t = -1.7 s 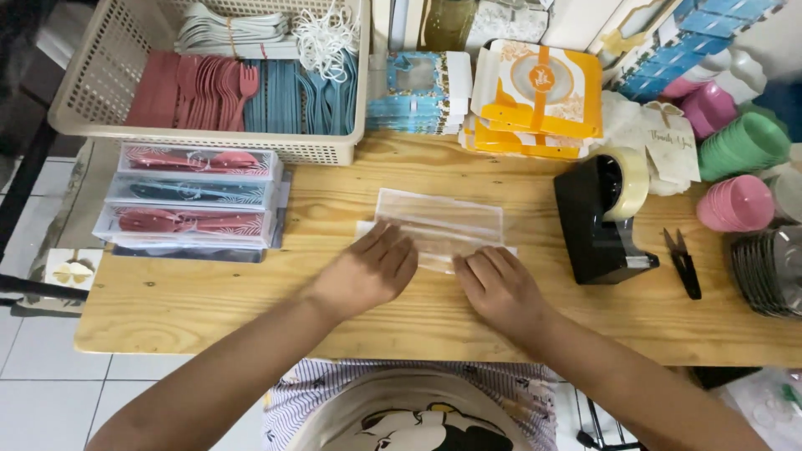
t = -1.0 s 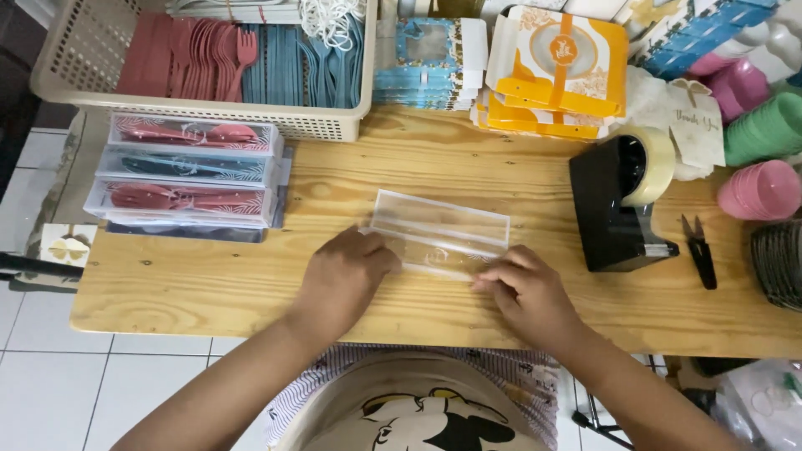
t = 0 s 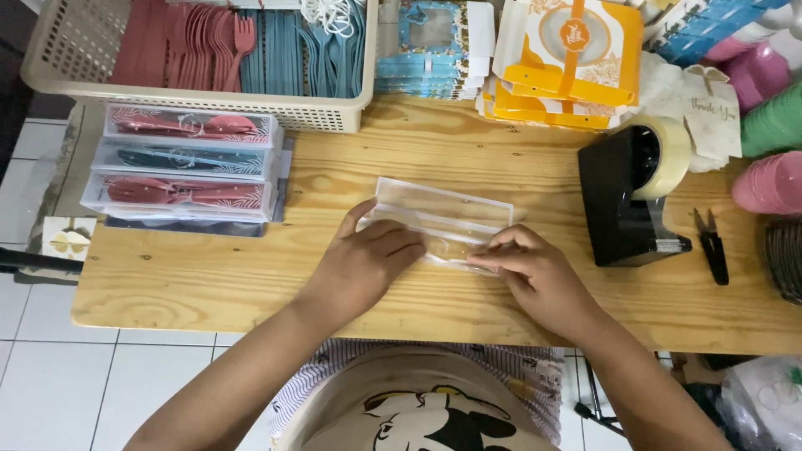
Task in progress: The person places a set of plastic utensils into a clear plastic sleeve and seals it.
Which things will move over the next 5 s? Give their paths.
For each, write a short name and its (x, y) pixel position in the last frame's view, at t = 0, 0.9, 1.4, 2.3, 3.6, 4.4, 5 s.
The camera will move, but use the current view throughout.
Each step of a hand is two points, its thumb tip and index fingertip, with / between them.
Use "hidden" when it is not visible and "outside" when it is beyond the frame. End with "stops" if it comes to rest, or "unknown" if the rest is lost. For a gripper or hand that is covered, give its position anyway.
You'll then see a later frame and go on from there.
clear plastic sleeve with white edges: (441, 225) (445, 217) (441, 213) (463, 271) (464, 244) (461, 239) (463, 233)
left hand: (414, 256)/(418, 252) (414, 247)/(419, 237) (415, 245)/(418, 251) (405, 231)/(416, 230) (413, 267)/(419, 266) (418, 257)/(417, 253) (448, 267)/(448, 265)
right hand: (498, 263)/(471, 256) (495, 264)/(476, 247) (486, 262)/(477, 252) (518, 314)/(509, 315) (504, 276)/(500, 273) (500, 279)/(500, 272) (498, 278)/(492, 268)

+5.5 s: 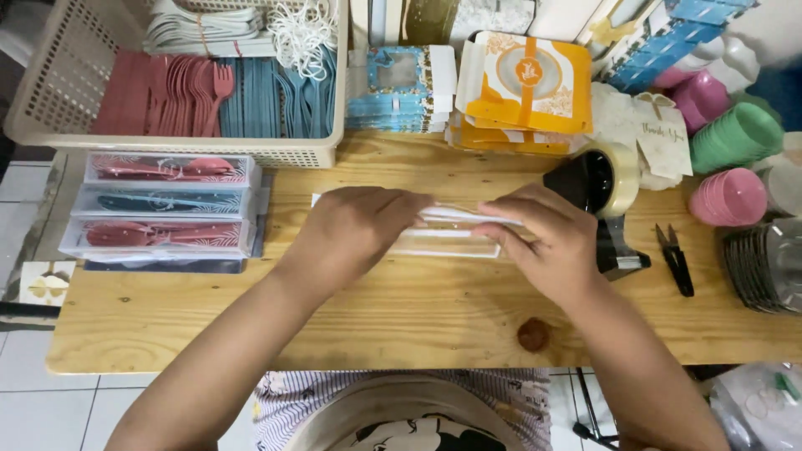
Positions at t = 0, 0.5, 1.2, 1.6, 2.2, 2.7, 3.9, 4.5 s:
clear plastic sleeve with white edges: (432, 225) (421, 228) (421, 256) (438, 240) (415, 257) (416, 251) (406, 172) (441, 235)
left hand: (417, 215)/(423, 203) (420, 199)/(420, 194) (425, 220)/(408, 220) (404, 225)/(403, 223) (375, 224)/(370, 223) (372, 214)/(357, 213) (406, 194)/(411, 180) (427, 217)/(457, 203)
right hand: (476, 225)/(479, 206) (459, 200)/(472, 174) (457, 208)/(467, 193) (477, 189)/(488, 175) (448, 239)/(444, 226) (460, 219)/(476, 229) (455, 205)/(453, 195) (467, 236)/(458, 223)

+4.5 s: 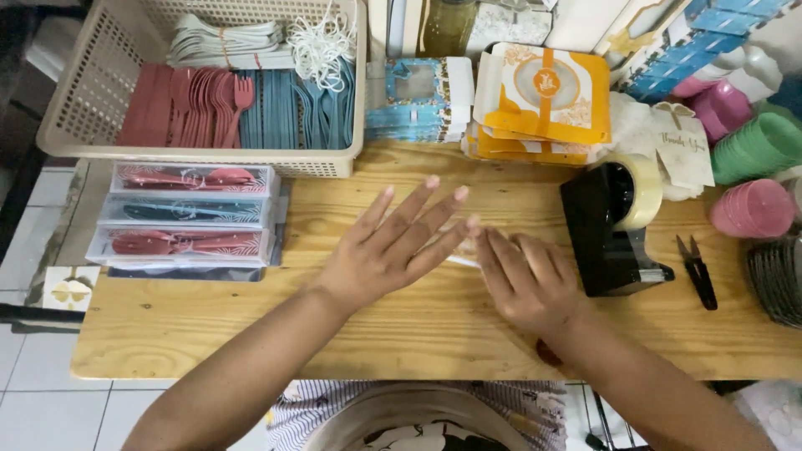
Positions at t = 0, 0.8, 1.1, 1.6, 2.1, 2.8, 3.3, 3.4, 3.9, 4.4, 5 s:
clear plastic sleeve with white edges: (459, 248) (439, 275) (441, 282) (439, 281) (447, 274) (453, 233) (442, 229) (450, 226) (444, 233) (441, 253) (443, 244)
left hand: (445, 230)/(477, 217) (398, 289)/(402, 293) (401, 276)/(410, 266) (395, 290)/(403, 275) (427, 298)/(432, 270) (400, 207)/(406, 213) (425, 216)/(412, 212) (435, 217)/(427, 215) (443, 226)/(434, 222) (450, 242)/(440, 242) (404, 237)/(377, 234)
right hand: (485, 249)/(475, 235) (481, 312)/(466, 287) (476, 291)/(484, 292) (473, 298)/(482, 296) (470, 276)/(475, 268) (491, 236)/(488, 222) (481, 215)/(477, 204) (471, 220)/(462, 210) (482, 231)/(485, 226) (470, 242)/(475, 246) (508, 209)/(511, 217)

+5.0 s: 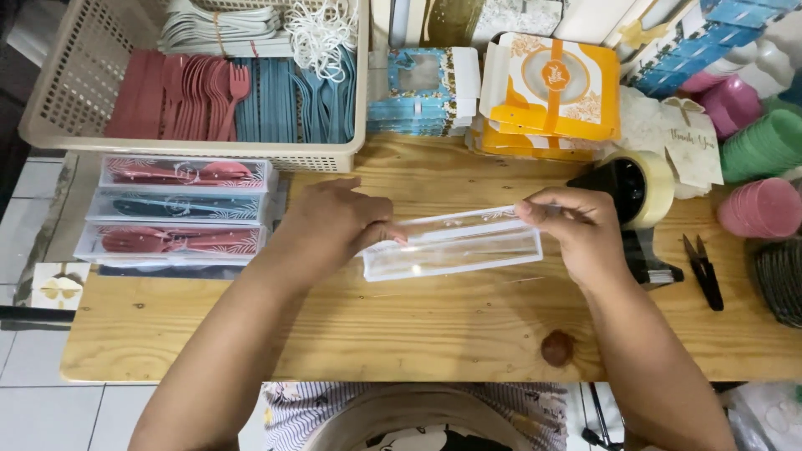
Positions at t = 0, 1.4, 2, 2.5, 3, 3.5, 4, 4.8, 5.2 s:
clear plastic sleeve with white edges: (449, 243) (412, 216) (447, 228) (447, 226) (443, 236) (448, 245) (445, 258) (448, 265) (460, 241)
left hand: (409, 236)/(381, 232) (441, 244)/(434, 196) (430, 237)/(438, 205) (417, 213)/(422, 206) (403, 234)/(400, 230) (433, 244)/(439, 232) (446, 244)/(447, 241) (444, 248)/(416, 244) (421, 240)/(391, 227)
right hand: (517, 207)/(520, 215) (439, 260)/(450, 209) (496, 235)/(487, 223) (492, 240)/(496, 220) (493, 236)/(491, 218) (483, 234)/(484, 216) (471, 241)/(470, 229) (485, 214)/(487, 208) (522, 181)/(527, 176)

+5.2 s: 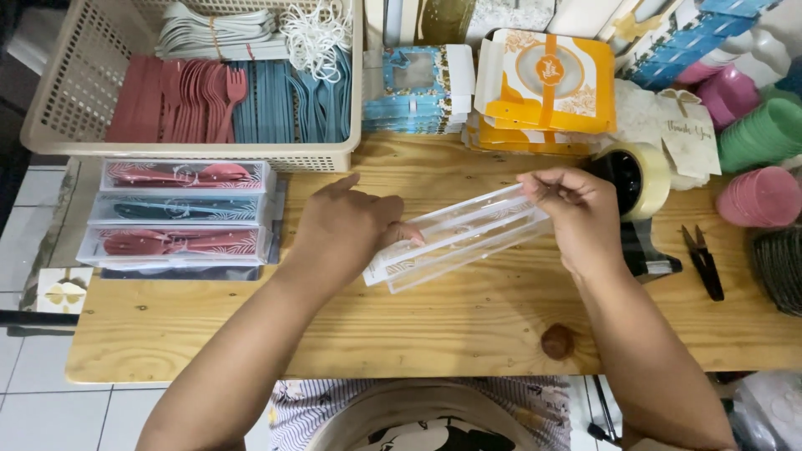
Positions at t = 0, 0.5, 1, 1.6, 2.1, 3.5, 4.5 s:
clear plastic sleeve with white edges: (457, 237) (451, 228) (421, 224) (433, 261) (444, 234) (432, 188) (446, 248)
left hand: (419, 237)/(388, 224) (380, 221)/(360, 224) (351, 189)/(347, 194) (436, 248)/(432, 244) (396, 213)/(375, 218) (408, 202)/(305, 138) (422, 225)/(418, 217)
right hand: (518, 176)/(523, 171) (514, 173)/(517, 171) (500, 212)/(495, 213) (470, 239)/(469, 239) (518, 194)/(515, 192) (470, 225)/(472, 180) (475, 239)/(471, 219)

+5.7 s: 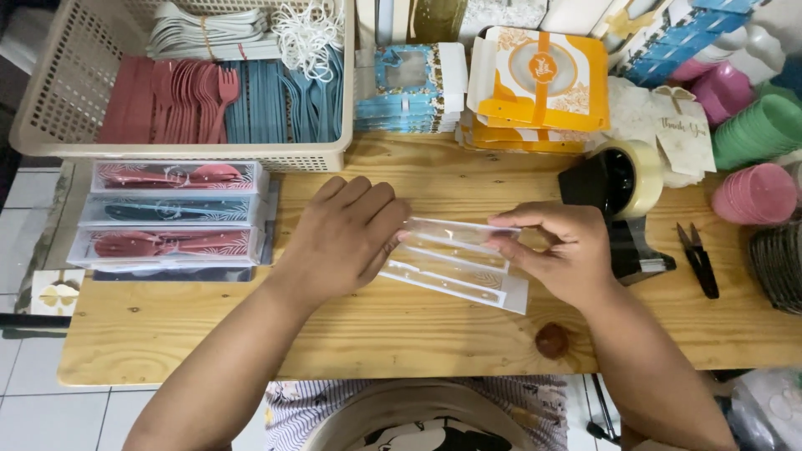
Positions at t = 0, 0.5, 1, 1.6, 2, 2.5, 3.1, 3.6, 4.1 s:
clear plastic sleeve with white edges: (446, 259) (448, 264) (441, 261) (443, 263) (442, 263) (444, 268) (446, 252) (454, 245) (449, 229)
left hand: (405, 231)/(403, 219) (435, 251)/(437, 230) (423, 243)/(428, 234) (433, 242)/(436, 236) (429, 244)/(431, 240) (438, 251)/(436, 244) (415, 237)/(416, 224) (386, 221)/(396, 217) (379, 210)/(383, 195)
right hand: (491, 244)/(493, 221) (474, 247)/(475, 229) (469, 239)/(470, 225) (471, 242)/(470, 232) (467, 240)/(465, 233) (468, 243)/(466, 239) (498, 227)/(494, 223) (535, 210)/(527, 209) (535, 219)/(539, 221)

